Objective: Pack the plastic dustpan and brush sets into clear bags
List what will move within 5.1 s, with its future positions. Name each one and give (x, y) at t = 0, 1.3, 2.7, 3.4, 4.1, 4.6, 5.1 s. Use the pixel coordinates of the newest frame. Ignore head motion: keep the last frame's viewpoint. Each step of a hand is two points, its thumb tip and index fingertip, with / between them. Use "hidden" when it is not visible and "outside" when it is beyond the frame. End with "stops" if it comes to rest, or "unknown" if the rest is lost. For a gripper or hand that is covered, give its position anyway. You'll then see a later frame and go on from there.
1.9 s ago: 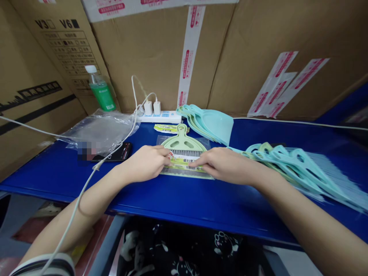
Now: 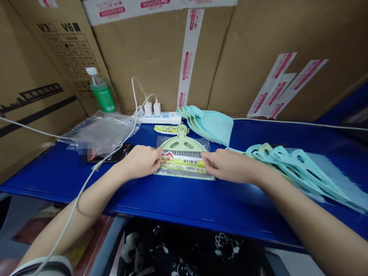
left hand: (157, 159)/(154, 161) (154, 158)/(153, 160) (167, 160)/(156, 154) (164, 162)/(158, 160) (162, 160)/(158, 161) (158, 162)/(157, 161) (158, 164)/(157, 161)
right hand: (206, 164)/(211, 168) (209, 163)/(213, 166) (196, 161)/(206, 161) (200, 162)/(209, 160) (207, 162)/(210, 162) (212, 162)/(209, 161) (213, 162)/(209, 160)

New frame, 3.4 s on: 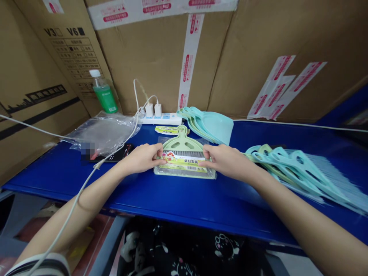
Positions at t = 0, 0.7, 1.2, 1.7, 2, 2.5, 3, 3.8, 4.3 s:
right hand: (200, 162)/(208, 160) (207, 162)/(210, 162) (212, 162)/(209, 161) (212, 162)/(209, 161) (213, 162)/(208, 161) (213, 161)/(209, 161) (213, 160)/(208, 160) (209, 157)/(206, 160) (208, 160)/(204, 159)

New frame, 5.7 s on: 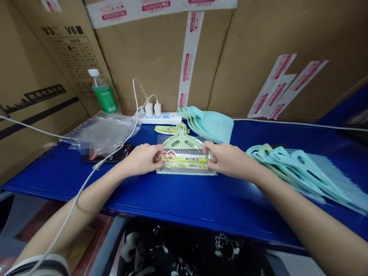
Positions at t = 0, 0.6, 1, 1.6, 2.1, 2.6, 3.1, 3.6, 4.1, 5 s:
left hand: (160, 162)/(156, 161) (155, 159)/(154, 158) (155, 159)/(154, 159) (156, 160)/(156, 160) (157, 159)/(157, 160) (160, 161)/(158, 159) (157, 161)/(157, 159) (157, 161)/(157, 158) (158, 160)/(157, 160) (171, 159)/(162, 164)
right hand: (212, 160)/(205, 157) (210, 158)/(205, 155) (210, 158)/(203, 156) (209, 158)/(204, 156) (209, 157)/(203, 156) (209, 157)/(203, 156) (210, 159)/(204, 156) (209, 155)/(203, 153) (206, 148)/(205, 147) (199, 144)/(200, 135)

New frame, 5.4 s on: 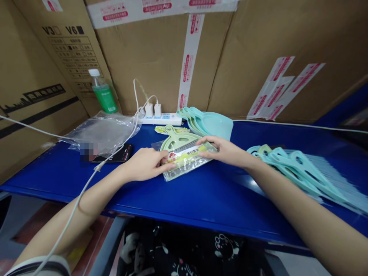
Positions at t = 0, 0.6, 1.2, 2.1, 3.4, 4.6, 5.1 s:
bagged green dustpan and brush set: (183, 150) (180, 157) stops
left hand: (175, 166)/(162, 167) (173, 173)/(163, 176) (169, 170)/(164, 175) (159, 169)/(165, 173) (166, 171)/(179, 173) (153, 164)/(169, 176) (151, 165)/(163, 178)
right hand: (197, 155)/(195, 147) (194, 168)/(201, 167) (204, 165)/(208, 169) (187, 174)/(181, 176) (190, 172)/(186, 177) (199, 171)/(194, 177) (204, 172)/(200, 178)

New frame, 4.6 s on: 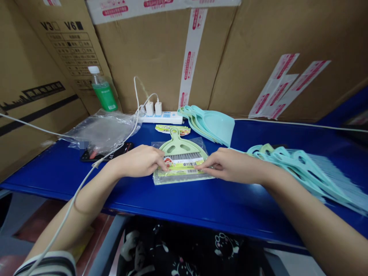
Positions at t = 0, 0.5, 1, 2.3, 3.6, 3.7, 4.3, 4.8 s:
bagged green dustpan and brush set: (181, 158) (181, 158) (181, 158) (180, 155) (181, 151) (183, 149) (183, 142) (184, 142)
left hand: (153, 163)/(170, 175) (151, 164)/(163, 177) (154, 164)/(159, 176) (155, 169)/(154, 171) (158, 166)/(159, 170) (160, 163)/(160, 168) (163, 151)/(150, 159) (160, 150)/(153, 155)
right hand: (200, 170)/(195, 176) (205, 171)/(201, 177) (203, 170)/(210, 179) (207, 158)/(207, 156) (198, 150)/(189, 146) (199, 148)/(190, 143) (202, 141)/(194, 134) (200, 150)/(193, 140)

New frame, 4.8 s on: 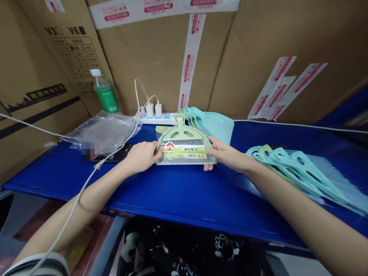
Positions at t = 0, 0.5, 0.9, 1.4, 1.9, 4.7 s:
bagged green dustpan and brush set: (183, 143) (183, 142) (185, 143) (185, 144) (186, 141) (252, 130)
left hand: (160, 150)/(153, 155) (158, 150)/(153, 155) (161, 150)/(154, 156) (163, 151)/(155, 157) (162, 151)/(155, 158) (167, 159)/(161, 165)
right hand: (200, 151)/(193, 141) (199, 150)/(193, 139) (195, 154)/(196, 142) (197, 152)/(194, 143) (199, 139)/(196, 139) (262, 143)/(263, 139)

